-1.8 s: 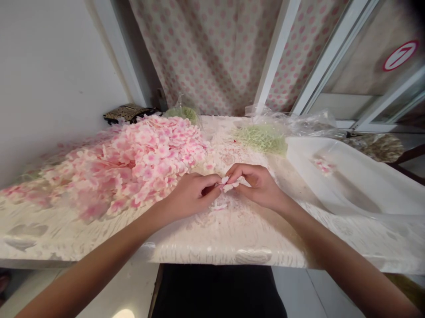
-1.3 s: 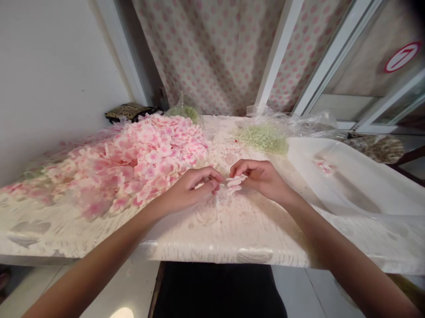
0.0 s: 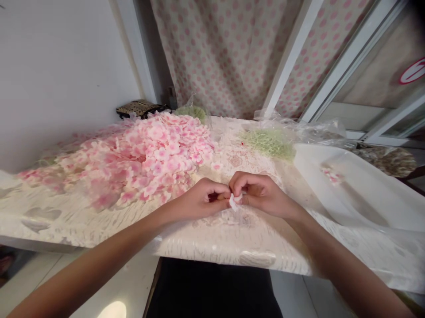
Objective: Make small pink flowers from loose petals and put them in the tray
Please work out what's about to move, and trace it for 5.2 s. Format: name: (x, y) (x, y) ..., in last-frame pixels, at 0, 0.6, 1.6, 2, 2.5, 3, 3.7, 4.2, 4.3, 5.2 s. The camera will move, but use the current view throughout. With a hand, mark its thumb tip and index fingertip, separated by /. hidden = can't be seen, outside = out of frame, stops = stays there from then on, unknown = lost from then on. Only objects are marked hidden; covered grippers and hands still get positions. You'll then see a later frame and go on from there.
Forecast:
small pink flower: (235, 201) (235, 198) (239, 179) (241, 175) hidden hidden hidden hidden hidden hidden
small pink flower: hidden hidden hidden hidden hidden hidden (227, 168) (234, 175) (235, 174) (240, 174)
left hand: (232, 202)/(219, 210) (229, 195)/(226, 204) (227, 179)/(234, 176) (226, 191)/(232, 188) (218, 171)/(218, 170) (204, 153)/(205, 159) (225, 167)/(222, 168) (236, 173)/(232, 175) (236, 173)/(232, 175) (206, 158)/(205, 156)
right hand: (235, 202)/(238, 199) (238, 201)/(241, 199) (241, 181)/(245, 181) (242, 179)/(246, 175) (258, 182)/(257, 183) (265, 195)/(266, 198) (243, 175)/(242, 177) (238, 174)/(239, 176) (238, 174)/(239, 176) (240, 174)/(243, 175)

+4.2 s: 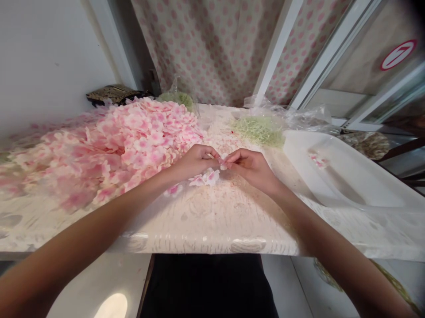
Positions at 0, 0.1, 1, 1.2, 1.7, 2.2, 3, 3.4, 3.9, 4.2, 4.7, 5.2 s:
small pink flower: (223, 165) (223, 164) (230, 164) (226, 166) (235, 160) (229, 158) (232, 162) (232, 162) (242, 165) (236, 169) (236, 171) (230, 177)
left hand: (225, 163)/(221, 165) (225, 163)/(221, 165) (193, 149)/(193, 146) (194, 149)/(191, 153) (210, 156)/(221, 161) (220, 155)/(221, 157) (224, 159)/(225, 165) (222, 155)/(225, 164) (229, 163)/(229, 167) (230, 164)/(226, 170) (230, 166)/(225, 175) (231, 170)/(228, 177)
right hand: (227, 164)/(228, 166) (227, 164)/(228, 165) (229, 164)/(232, 165) (226, 167)/(228, 168) (233, 161)/(235, 160) (234, 170)/(234, 166) (234, 163)/(231, 164) (231, 165)/(231, 164) (245, 168)/(247, 165) (237, 175)/(239, 169) (237, 174)/(239, 170) (228, 179)/(237, 174)

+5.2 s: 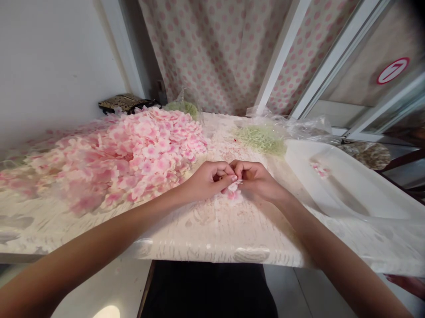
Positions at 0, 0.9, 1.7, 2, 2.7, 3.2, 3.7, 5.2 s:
small pink flower: (234, 184) (238, 171) (273, 145) (290, 157) (340, 191) stops
small pink flower: hidden hidden hidden hidden hidden hidden (176, 193) (185, 192)
left hand: (236, 177)/(233, 185) (234, 172)/(231, 180) (218, 156)/(224, 144) (188, 152)/(189, 158) (190, 163)/(192, 166) (200, 165)/(201, 170) (206, 166)/(201, 173) (187, 190)/(179, 196)
right hand: (233, 186)/(242, 182) (237, 172)/(238, 169) (285, 146)/(287, 145) unknown

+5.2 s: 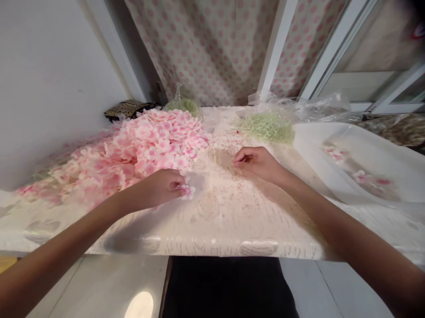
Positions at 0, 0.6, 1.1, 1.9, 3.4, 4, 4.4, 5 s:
small pink flower: (187, 190) (221, 174) (224, 156) (233, 162) (227, 176) (228, 174) (236, 173) (237, 171)
left hand: (188, 188)/(181, 194) (219, 162)/(214, 173) (226, 156)/(225, 156) (218, 174)/(217, 174) (221, 167)/(219, 175) (222, 167)/(219, 176) (216, 159)/(211, 170) (219, 167)/(224, 169)
right hand: (235, 165)/(238, 167) (227, 176)/(229, 178) (234, 162)/(238, 164) (234, 161)/(233, 160) (233, 180)/(230, 179) (232, 178)/(230, 175) (230, 177)/(232, 173) (233, 175)/(233, 172)

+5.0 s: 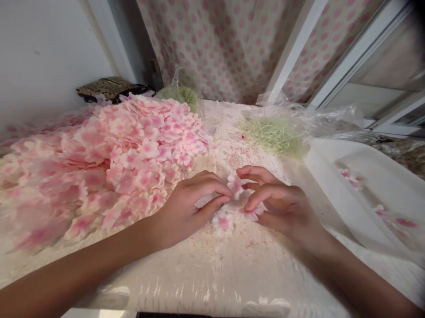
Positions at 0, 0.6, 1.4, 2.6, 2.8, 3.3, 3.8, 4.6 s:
small pink flower: (252, 209) (247, 202) (244, 202) (263, 170) (277, 153) (254, 153) (267, 166) (253, 223)
left hand: (226, 197)/(234, 201) (230, 210)/(240, 216) (230, 223)/(237, 224) (210, 184)/(215, 185) (213, 189)/(216, 190) (214, 190)/(215, 190) (219, 186)/(231, 176) (232, 209)/(237, 214)
right hand: (247, 214)/(249, 213) (248, 207)/(249, 206) (243, 207)/(246, 207) (264, 173)/(258, 169) (278, 154)/(272, 151) (256, 152)/(252, 152) (268, 168)/(267, 164) (259, 220)/(254, 230)

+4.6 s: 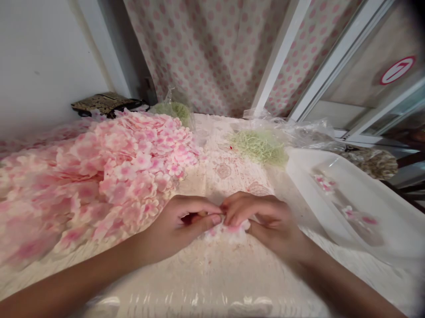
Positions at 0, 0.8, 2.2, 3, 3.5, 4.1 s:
small pink flower: (234, 224) (231, 225) (235, 200) hidden hidden hidden
pink and white fabric petal: (214, 231) (214, 231) (214, 231) (214, 231) (213, 215) (219, 214)
left hand: (216, 214)/(222, 218) (218, 225)/(223, 231) (217, 216)/(227, 207) (213, 208)/(208, 211) (216, 216)/(208, 223) (220, 213)/(217, 220)
right hand: (239, 221)/(233, 230) (234, 225)/(224, 229) (233, 202)/(238, 202) (230, 239)/(227, 250) (233, 211)/(230, 213) (225, 217)/(226, 218)

